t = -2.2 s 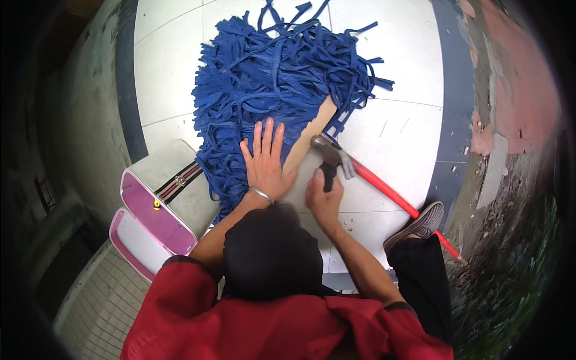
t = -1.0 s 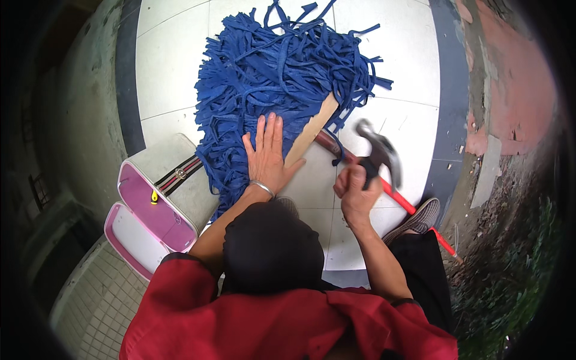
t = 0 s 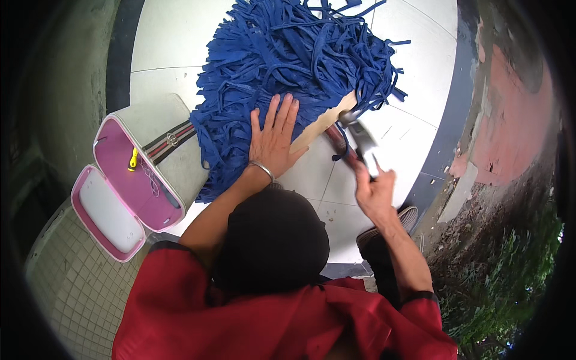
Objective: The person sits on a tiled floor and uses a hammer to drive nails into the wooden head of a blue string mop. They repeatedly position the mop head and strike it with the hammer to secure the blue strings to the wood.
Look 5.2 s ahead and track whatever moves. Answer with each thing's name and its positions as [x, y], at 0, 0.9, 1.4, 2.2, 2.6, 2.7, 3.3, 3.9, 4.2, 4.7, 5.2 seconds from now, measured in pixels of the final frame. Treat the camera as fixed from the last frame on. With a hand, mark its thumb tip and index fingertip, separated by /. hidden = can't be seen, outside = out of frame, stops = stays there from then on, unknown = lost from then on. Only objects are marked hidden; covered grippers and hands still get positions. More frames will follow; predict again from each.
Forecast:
blue string mop with wooden head and red handle: [304, 101] [305, 100] [306, 100] [309, 96] [308, 91] [311, 83] outside [346, 26] [351, 36] [344, 32] [339, 35]
claw hammer with black grip: [364, 146] [365, 156] [347, 151] [376, 160] [372, 158] [383, 155] [510, 148] [390, 127] [400, 127] [388, 137] [379, 76]
right hand: [356, 166]/[358, 155] [354, 157]/[364, 146] [349, 164]/[359, 155] [358, 171]/[372, 167] [362, 172]/[372, 170] [366, 171]/[377, 169] [485, 175]/[506, 157] [377, 144]/[383, 135] [388, 140]/[394, 130] [382, 148]/[389, 144] [375, 88]/[380, 93]

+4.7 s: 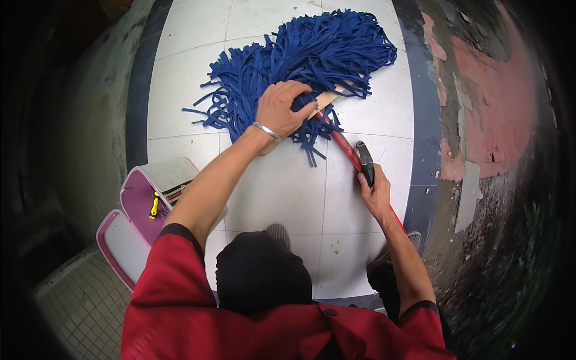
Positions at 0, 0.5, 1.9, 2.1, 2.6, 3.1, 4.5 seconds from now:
blue string mop with wooden head and red handle: [301, 85] [301, 89] [306, 88] [299, 85] [307, 68] [346, 29] [432, 119]
claw hammer with black grip: [365, 162] [337, 112] [366, 161] [378, 156] [408, 114] [456, 96] [446, 195]
left hand: [310, 108]/[306, 92] [311, 129]/[310, 91] [293, 143]/[316, 133] [287, 156]/[289, 149] [279, 90]/[310, 61] [326, 28]/[350, 12] [419, 143]/[439, 133]
right hand: [363, 173]/[368, 168] [334, 123]/[342, 126] [363, 178]/[374, 168] [371, 179]/[380, 166] [400, 145]/[403, 134] [444, 120]/[444, 112] [442, 201]/[445, 200]

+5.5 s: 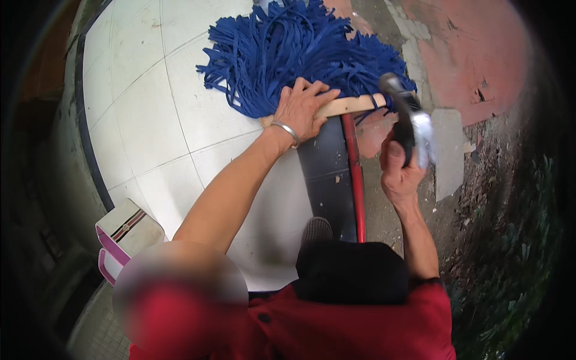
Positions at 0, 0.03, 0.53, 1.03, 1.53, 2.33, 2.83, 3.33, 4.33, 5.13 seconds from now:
blue string mop with wooden head and red handle: [324, 83] [322, 83] [332, 81] [332, 80] [330, 80] [306, 76] [304, 76] [310, 74] [300, 36] [276, 63]
claw hammer with black grip: [406, 124] [415, 132] [367, 134] [406, 144] [381, 174] [406, 125] [389, 125] [345, 166] [413, 160] [414, 188]
left hand: [321, 122]/[338, 95] [322, 121]/[338, 94] [326, 116]/[343, 91] [317, 118]/[336, 91] [319, 119]/[338, 92] [300, 115]/[318, 89] [301, 116]/[317, 91] [289, 109]/[315, 85] [266, 131]/[272, 109] [232, 99]/[238, 63]
right hand: [376, 143]/[377, 134] [375, 145]/[376, 137] [366, 137]/[369, 133] [395, 160]/[388, 156] [356, 179]/[372, 177] [367, 160]/[372, 143] [351, 147]/[353, 142] [331, 185]/[351, 173] [394, 216]/[391, 177] [373, 233]/[389, 213]

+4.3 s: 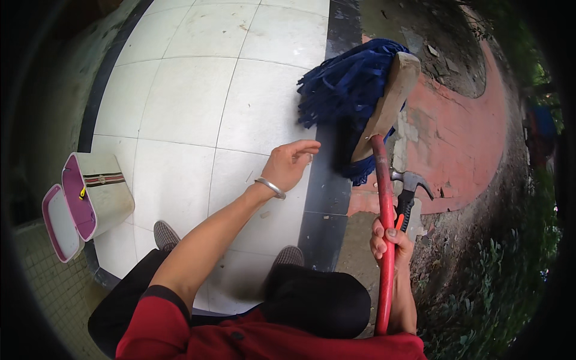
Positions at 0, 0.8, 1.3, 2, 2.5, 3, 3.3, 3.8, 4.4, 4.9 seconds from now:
blue string mop with wooden head and red handle: [369, 108] [364, 117] [336, 142] [324, 147] stops
claw hammer with black grip: [406, 198] [406, 213] [351, 209] [369, 170] [359, 190] [339, 209] [344, 197] [324, 222] [322, 226] [341, 212]
left hand: [308, 156]/[316, 144] [319, 121]/[330, 102] [307, 140]/[319, 130] [312, 159]/[317, 139] [310, 155]/[315, 137] [314, 160]/[322, 143] [314, 162]/[321, 144] stops
right hand: [391, 231]/[387, 210] [375, 242]/[387, 230] [341, 225]/[350, 225] [364, 182]/[373, 179] [352, 199]/[347, 204] [348, 218]/[351, 201] [353, 208]/[357, 193] [346, 214]/[348, 203] [339, 217]/[341, 207] [346, 228]/[350, 217]

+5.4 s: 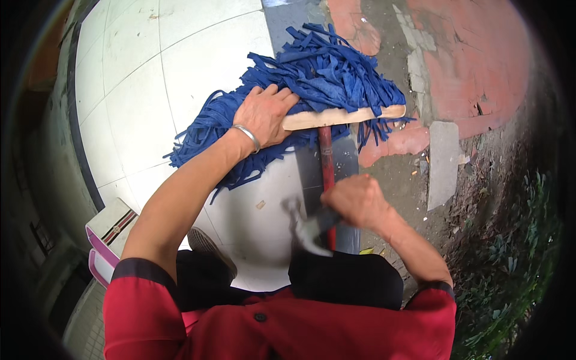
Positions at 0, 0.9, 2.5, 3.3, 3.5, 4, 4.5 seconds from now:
claw hammer with black grip: [317, 225] [321, 200] [353, 142] [358, 135] [373, 181] [350, 148] [364, 180]
right hand: [341, 185]/[343, 172] [336, 191]/[337, 180] [345, 153]/[346, 152] [349, 151]/[351, 152] [347, 170]/[351, 165] [344, 161]/[346, 159] [340, 186]/[348, 185]

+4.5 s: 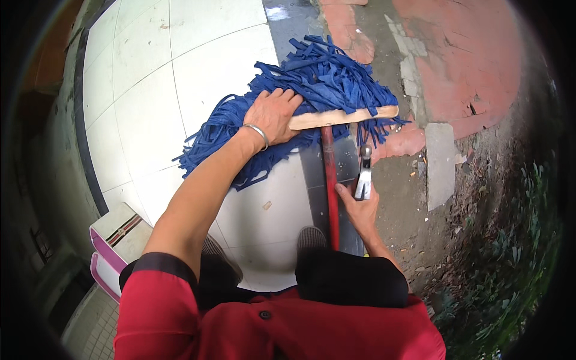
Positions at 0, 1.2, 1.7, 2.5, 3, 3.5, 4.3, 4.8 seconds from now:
blue string mop with wooden head and red handle: [310, 106] [84, 69] [156, 104] [181, 105] [197, 117] [211, 110] stops
claw hammer with black grip: [364, 177] [189, 97] [238, 137] [276, 166] [285, 193] [306, 201] [308, 203] [314, 192]
left hand: [296, 127]/[296, 103] [92, 86]/[69, 56] [174, 114]/[184, 85] [190, 150]/[194, 115] [195, 132]/[202, 127] [246, 148]/[252, 149] [208, 128]/[214, 124] [212, 132]/[216, 127]
right hand: [342, 184]/[350, 183] [185, 145]/[198, 130] [232, 165]/[243, 152] [277, 192]/[287, 175] [286, 213]/[295, 200] [301, 219]/[312, 207] [305, 224]/[318, 207] [317, 213]/[328, 200]

